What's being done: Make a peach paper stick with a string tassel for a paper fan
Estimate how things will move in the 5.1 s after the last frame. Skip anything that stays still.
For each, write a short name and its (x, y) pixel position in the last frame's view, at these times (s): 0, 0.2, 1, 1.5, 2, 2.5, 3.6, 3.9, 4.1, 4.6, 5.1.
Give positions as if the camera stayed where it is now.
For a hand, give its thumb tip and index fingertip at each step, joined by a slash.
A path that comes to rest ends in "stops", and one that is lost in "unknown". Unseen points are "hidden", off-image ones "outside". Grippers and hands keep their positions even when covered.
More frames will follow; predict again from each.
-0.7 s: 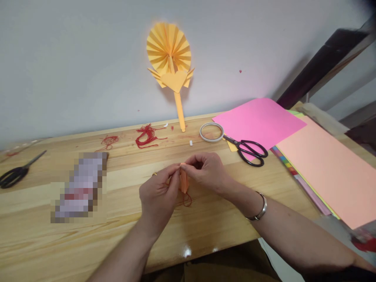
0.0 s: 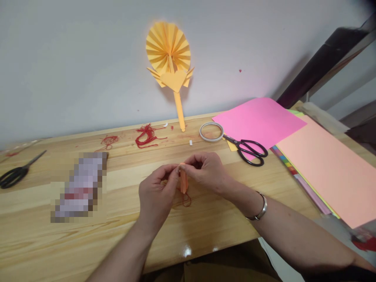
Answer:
pleated peach paper tassel with red string: (183, 179) (183, 179) (184, 179) (183, 180) (182, 180) (182, 180) (182, 180) (181, 181) (182, 177) (178, 177) (176, 180)
right hand: (184, 166)/(183, 171) (183, 166)/(182, 171) (181, 165)/(181, 169) (181, 165)/(182, 172) (182, 164)/(181, 174) (180, 165)/(178, 168) (181, 165)/(180, 172) (180, 166)/(180, 170) (180, 162)/(182, 166) (180, 163)/(181, 166) (183, 161)/(175, 162)

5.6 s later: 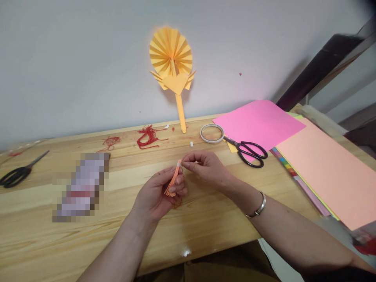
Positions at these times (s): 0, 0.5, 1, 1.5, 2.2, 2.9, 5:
pleated peach paper tassel with red string: (174, 179) (175, 179) (178, 174) (182, 169) (172, 179) (184, 143) (167, 140)
peach paper sheet: (328, 171) (328, 171) (328, 171) (328, 171) (328, 171) (328, 171) (344, 164)
left hand: (178, 169)/(180, 173) (179, 169)/(182, 173) (181, 167)/(181, 165) (183, 170)/(184, 167) (180, 170)/(180, 173) (182, 171)/(180, 163) (184, 173)/(185, 168)
right hand: (183, 163)/(182, 166) (182, 163)/(182, 165) (188, 154)/(185, 160) (181, 165)/(182, 163) (185, 167)/(180, 169) (194, 147)/(197, 155) (304, 172)/(299, 173)

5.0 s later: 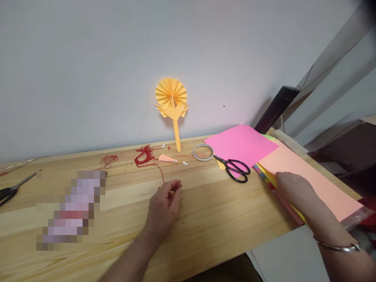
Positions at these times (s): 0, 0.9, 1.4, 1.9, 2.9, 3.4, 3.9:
peach paper sheet: (305, 177) (251, 172) (199, 167) (179, 222) (186, 209) (187, 213) (187, 215)

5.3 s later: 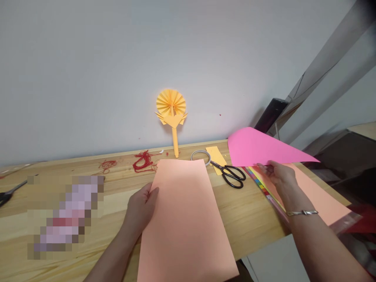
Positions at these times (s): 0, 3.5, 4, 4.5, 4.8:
peach paper sheet: (184, 218) (189, 171) (184, 181) (186, 184) (185, 186)
pink paper sheet: (261, 149) (257, 157) stops
left hand: (158, 188)/(162, 186) (169, 191)/(170, 192) (161, 183)/(166, 185) (162, 180)/(161, 189) (164, 186)/(162, 185)

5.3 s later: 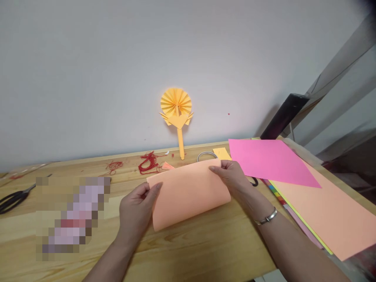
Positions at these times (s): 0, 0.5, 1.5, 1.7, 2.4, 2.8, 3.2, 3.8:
left hand: (161, 184)/(160, 189) (159, 183)/(152, 189) (157, 181)/(156, 180) (158, 182)/(155, 181) (156, 183)/(155, 181) (157, 182)/(155, 182) (159, 183)/(157, 184) (159, 186)/(160, 186)
right hand: (209, 167)/(214, 170) (209, 168)/(210, 170) (209, 168)/(214, 171) (210, 168)/(218, 172) (210, 166)/(223, 171) (211, 164)/(224, 170) stops

